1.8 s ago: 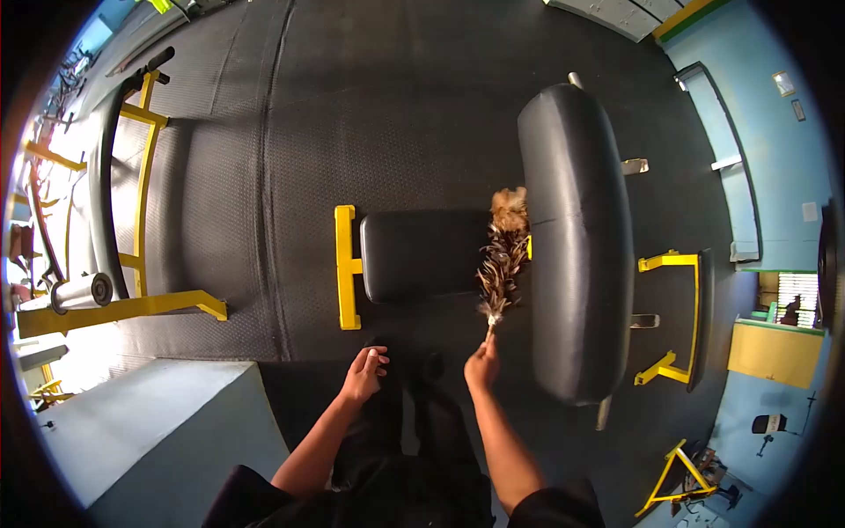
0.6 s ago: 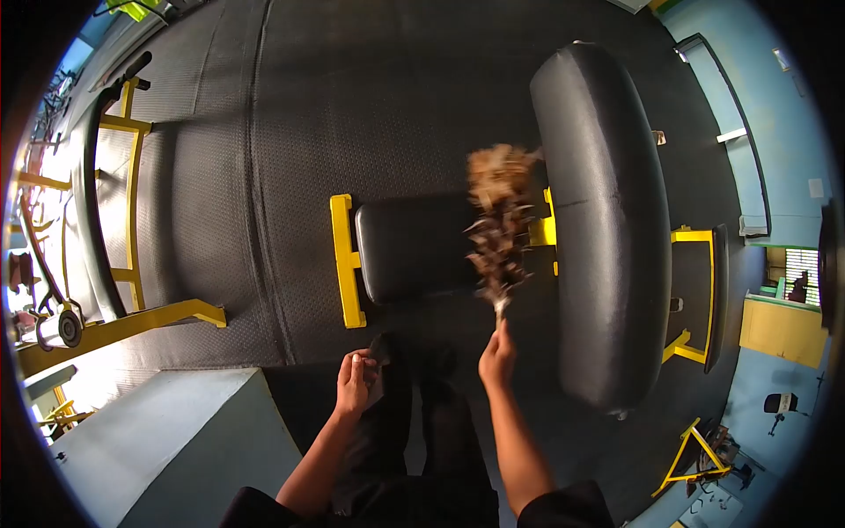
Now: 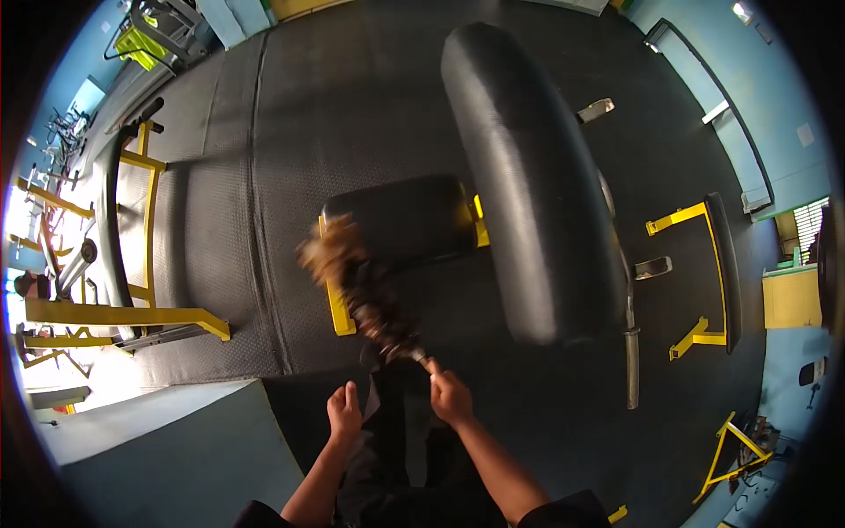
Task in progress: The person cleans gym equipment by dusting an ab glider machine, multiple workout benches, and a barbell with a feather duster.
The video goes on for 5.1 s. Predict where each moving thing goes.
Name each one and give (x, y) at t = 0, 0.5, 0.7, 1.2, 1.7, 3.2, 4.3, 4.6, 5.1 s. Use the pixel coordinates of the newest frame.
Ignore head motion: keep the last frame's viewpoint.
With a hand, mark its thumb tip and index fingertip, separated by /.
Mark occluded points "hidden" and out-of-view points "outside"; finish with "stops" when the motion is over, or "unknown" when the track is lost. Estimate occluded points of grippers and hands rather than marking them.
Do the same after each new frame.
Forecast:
brown feather duster: (367, 297) (368, 386) (406, 393) (483, 271) (395, 291) (350, 296) (361, 301) (360, 368) (442, 433)
left hand: (351, 383)/(355, 403) (403, 432)/(397, 414) (384, 417)/(374, 397) (372, 271)/(367, 251) (373, 269)/(369, 257) (373, 276)/(365, 256) (373, 272)/(363, 254) (374, 272)/(361, 246) (398, 448)/(385, 439)
right hand: (434, 379)/(433, 360) (448, 422)/(440, 406) (460, 445)/(455, 430) (500, 316)/(498, 296) (409, 334)/(410, 320) (363, 329)/(361, 316) (396, 335)/(388, 323) (402, 397)/(393, 387) (457, 494)/(457, 479)

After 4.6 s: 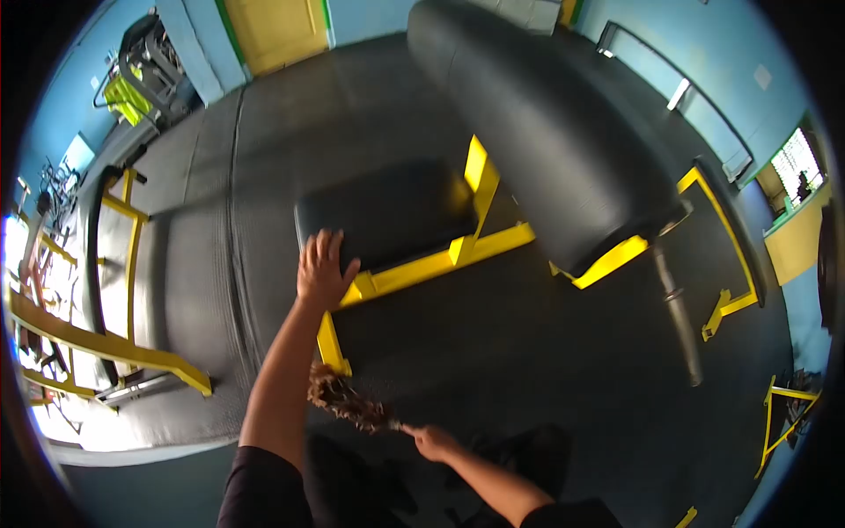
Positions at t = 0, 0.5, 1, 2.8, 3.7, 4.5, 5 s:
brown feather duster: (357, 407) (478, 467) outside hidden hidden hidden hidden
left hand: (356, 266)/(338, 231) (416, 498)/(396, 489) outside (760, 458)/(759, 453) unknown
right hand: (415, 437)/(402, 426) outside/(510, 527) outside unknown

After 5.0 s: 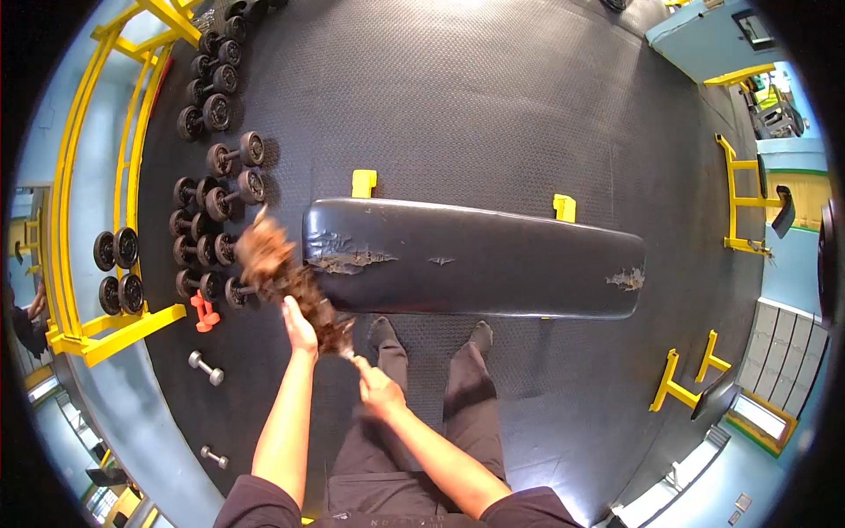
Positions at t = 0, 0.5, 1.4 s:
brown feather duster: (305, 293) (593, 285) (375, 237)
left hand: (295, 298)/(287, 290) (298, 300)/(293, 290) (277, 326)/(265, 312)
right hand: (369, 377)/(365, 355) (550, 344)/(555, 338) (436, 322)/(436, 310)

